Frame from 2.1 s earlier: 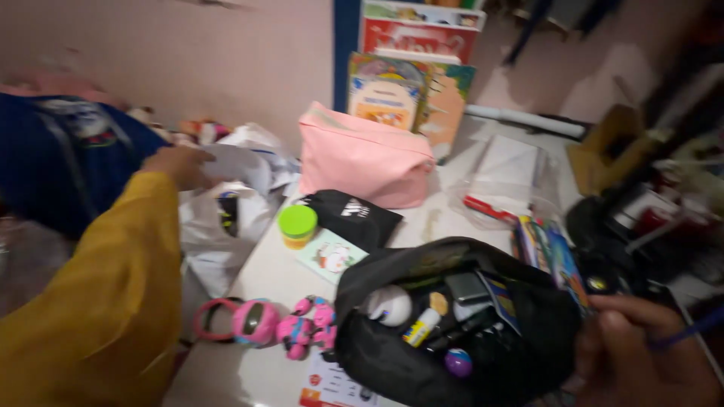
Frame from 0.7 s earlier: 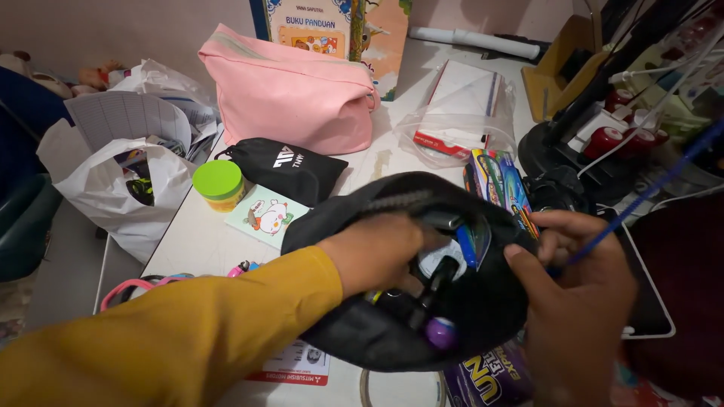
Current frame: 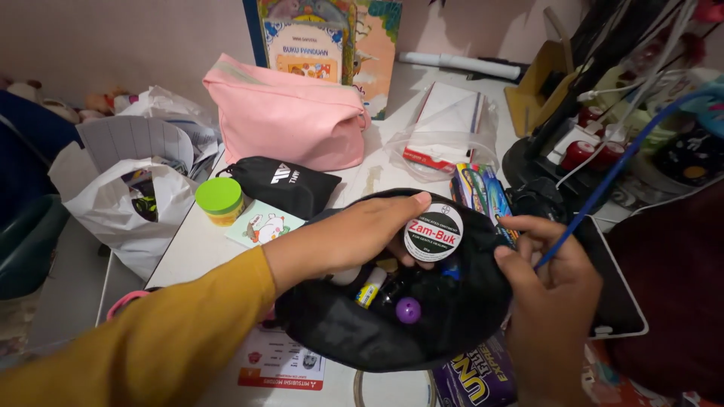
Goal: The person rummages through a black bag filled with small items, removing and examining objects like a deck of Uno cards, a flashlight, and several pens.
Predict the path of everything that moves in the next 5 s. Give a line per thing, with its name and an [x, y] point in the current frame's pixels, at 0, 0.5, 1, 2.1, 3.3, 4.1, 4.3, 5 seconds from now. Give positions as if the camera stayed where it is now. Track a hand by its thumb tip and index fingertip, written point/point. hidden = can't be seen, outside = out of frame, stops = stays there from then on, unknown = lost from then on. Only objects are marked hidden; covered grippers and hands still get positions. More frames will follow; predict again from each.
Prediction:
black zip bag: [396, 288] [397, 265] [410, 293] [394, 276] [392, 285] [389, 296] [390, 297] [372, 315]
blue flexible spiral cord: [620, 164] hidden hidden [517, 109] [487, 111] [504, 110] [511, 108] [325, 252]
round Zam-Buk tin: [433, 232] [712, 279] hidden hidden hidden hidden hidden hidden
small white spiral notebook: hidden hidden [404, 244] [401, 248] [406, 292] [401, 331] stops
purple patterned pen: hidden hidden hidden hidden [397, 234] [395, 254] [395, 251] [380, 247]
light blue hand-tipped pointer: hidden hidden hidden hidden [379, 247] [372, 275] [372, 272] [356, 271]
thin blue paintbrush: hidden hidden hidden hidden [396, 292] [373, 288] [385, 281] [372, 282]
left hand: [427, 198]/[437, 239] [425, 283]/[422, 271] [371, 267]/[368, 240] [399, 237]/[385, 213] [364, 286]/[354, 269] [394, 276]/[392, 301] [392, 274]/[380, 288] [398, 264]/[389, 289]
right hand: [495, 249]/[504, 223] outside outside [483, 227]/[481, 217] [473, 230]/[474, 220] [482, 228]/[483, 220] [495, 222]/[493, 213] [434, 266]/[428, 252]

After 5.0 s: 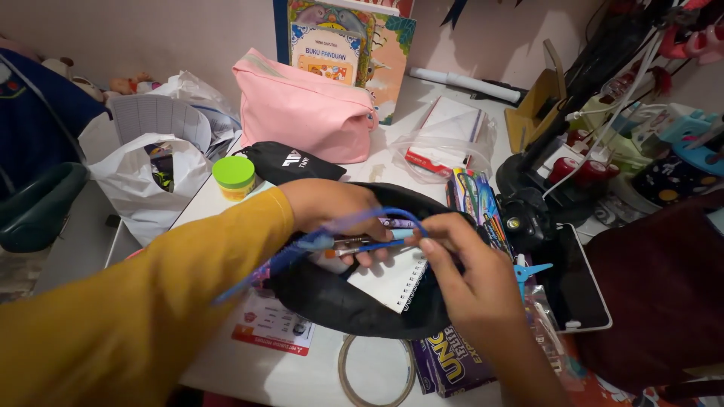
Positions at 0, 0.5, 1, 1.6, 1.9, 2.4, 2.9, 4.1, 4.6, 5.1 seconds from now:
black zip bag: [373, 269] [373, 269] [373, 269] [387, 260] stops
blue flexible spiral cord: [334, 224] [353, 239] [375, 228] [342, 248] stops
purple patterned pen: [382, 225] [367, 242] [406, 229] [544, 239] [483, 231] [512, 257] [526, 289] [500, 293] [491, 308] [333, 326]
light blue hand-tipped pointer: [360, 240] [339, 257] [369, 261] [392, 291] stops
thin blue paintbrush: [373, 246] [358, 263] [364, 272] [395, 298] stops
left hand: [397, 240]/[386, 263] [352, 258]/[350, 277] [369, 249]/[377, 251] [356, 190]/[374, 177] [484, 253]/[488, 205] [467, 342]/[458, 273] [486, 402]/[484, 332] [427, 340]/[436, 317] [442, 380]/[440, 335] [358, 381]/[345, 341]
right hand: [428, 241]/[424, 231] [425, 227]/[411, 207] [432, 238]/[427, 224] [591, 262]/[597, 251] [514, 273]/[493, 265] [512, 285]/[484, 265] [525, 311]/[500, 294] [474, 342]/[464, 329] [464, 369]/[456, 341] outside/[376, 353]

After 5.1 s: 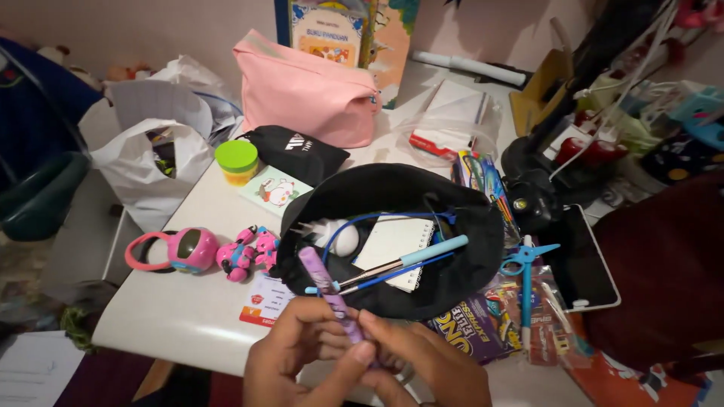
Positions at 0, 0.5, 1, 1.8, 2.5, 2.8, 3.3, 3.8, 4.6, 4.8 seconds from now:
black zip bag: [390, 241] [390, 241] [390, 241] [390, 241] [390, 241] [390, 241] [387, 227] [388, 218] [378, 213] [378, 213]
blue flexible spiral cord: [345, 225] [345, 225] [345, 225] [345, 225] [345, 225] [375, 163] hidden hidden hidden hidden
small white spiral notebook: [394, 249] [394, 249] [394, 249] [394, 249] [376, 237] [386, 193] [376, 185] [372, 188] stops
purple patterned pen: [334, 300] [317, 271] [427, 300] [251, 145] [254, 187] [211, 203] stops
light blue hand-tipped pointer: [390, 266] [390, 266] [390, 266] [390, 266] [364, 265] [371, 184] [363, 185] [348, 211] [330, 218] [330, 218]
thin blue paintbrush: [396, 272] [396, 272] [396, 272] [396, 272] [375, 273] [380, 196] [379, 197] [379, 206] [394, 222] [394, 222]
blue and white pen: [527, 292] [535, 294] [616, 264] [254, 164] [255, 217] [232, 219] stops
short dark pen: hidden hidden hidden hidden hidden hidden hidden hidden [440, 215] [431, 231]
left hand: [360, 352]/[346, 316] [308, 311]/[325, 305] [429, 334]/[441, 347] [241, 195]/[220, 189] [247, 199]/[250, 178] [312, 243]/[308, 215] [328, 244]/[317, 188] [329, 241]/[317, 174] [403, 278]/[389, 232] [416, 285]/[401, 254]
right hand: [373, 378]/[376, 325] [527, 308]/[557, 297] [638, 321]/[639, 310] [470, 270]/[474, 250] [416, 271]/[386, 235] [411, 214]/[415, 188] [390, 204]/[416, 191] [391, 220]/[388, 203] [472, 169]/[436, 191] [474, 182]/[439, 203]

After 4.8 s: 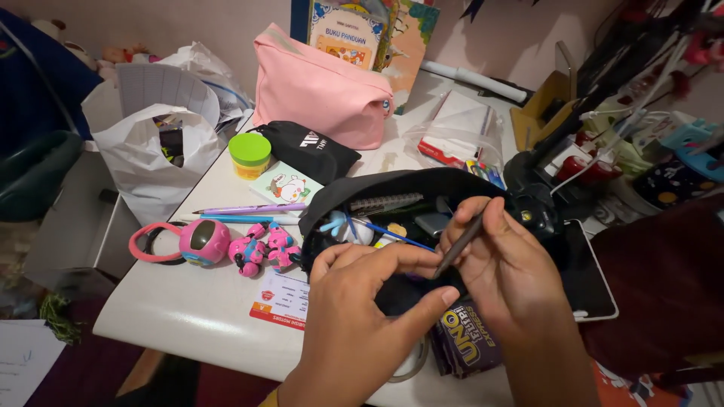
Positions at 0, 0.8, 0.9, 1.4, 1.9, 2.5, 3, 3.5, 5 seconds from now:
black zip bag: [396, 220] [396, 220] [396, 220] [396, 220] [396, 230] [398, 237] [405, 237] stops
short dark pen: [462, 243] [121, 41] [140, 47] hidden hidden hidden hidden hidden hidden
yellow and white glue stick: [380, 244] [380, 244] [380, 244] [380, 244] [380, 244] [373, 240] [442, 231] [415, 290] [459, 322]
left hand: [452, 297]/[435, 265] [116, 45]/[105, 35] [120, 50]/[109, 43] [271, 166]/[263, 122] [354, 321]/[347, 257] [357, 311]/[351, 255] [407, 268]/[387, 241] [411, 251]/[434, 261] [471, 333]/[422, 301]
right hand: [503, 199]/[465, 216] [541, 260]/[524, 239] [523, 266]/[513, 245] [470, 227]/[461, 215] [401, 221]/[404, 214] [385, 248]/[376, 222] [435, 246]/[437, 222] [414, 323]/[396, 301] [479, 332]/[448, 372]

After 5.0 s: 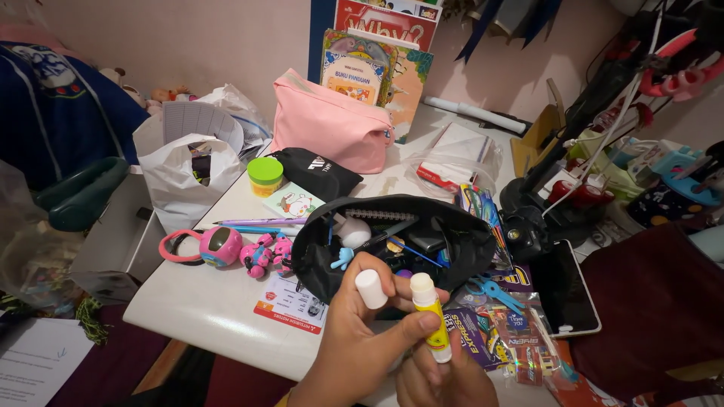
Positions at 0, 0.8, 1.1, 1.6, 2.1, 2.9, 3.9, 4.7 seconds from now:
yellow and white glue stick: [431, 318] [424, 318] [425, 317] [409, 311] [377, 350] [275, 193] hidden [248, 215]
white plug-in bulb lamp: [353, 232] [353, 232] [353, 232] [353, 232] [353, 232] [348, 224] [433, 260] [421, 253]
left hand: [431, 319]/[391, 291] [432, 317]/[378, 288] [431, 320]/[379, 291] [353, 266]/[389, 270] [348, 317]/[376, 320] [284, 205]/[284, 192] [325, 199]/[321, 172] [351, 226]/[357, 223]
right hand: [457, 334]/[427, 371] [434, 346]/[462, 335] [456, 333]/[451, 311] [422, 335]/[424, 308] [400, 356]/[401, 339] [339, 240]/[355, 215] [455, 232]/[422, 238] [418, 272]/[416, 230]

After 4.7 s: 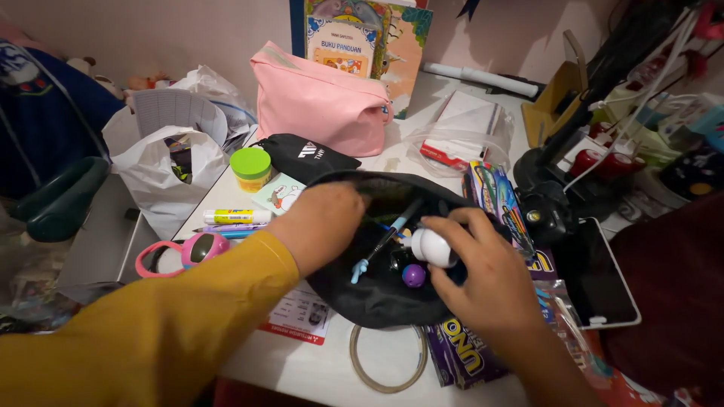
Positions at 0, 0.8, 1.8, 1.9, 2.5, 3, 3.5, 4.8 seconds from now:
black zip bag: [396, 251] [398, 242] [400, 234] [400, 238] [406, 229] [425, 225] [425, 225] [395, 230]
white plug-in bulb lamp: [433, 248] [448, 263] [452, 258] [453, 256] [451, 251] [467, 263] [463, 281] [496, 254]
tiny pink and white figurine: hidden hidden [349, 223] [349, 223] [392, 200] [427, 230] [438, 253] hidden
left hand: [352, 218]/[358, 215] [325, 226]/[329, 218] [346, 214]/[353, 212] [339, 222]/[337, 215] [384, 198]/[382, 211] [413, 244]/[412, 222] [426, 268]/[433, 240] [177, 101]/[151, 68]
right hand: [432, 270]/[426, 222] [445, 295]/[436, 245] [446, 282]/[446, 234] [446, 281]/[447, 234] [446, 276]/[446, 228] [456, 278]/[460, 239] [435, 266]/[445, 251] [500, 237]/[499, 231]

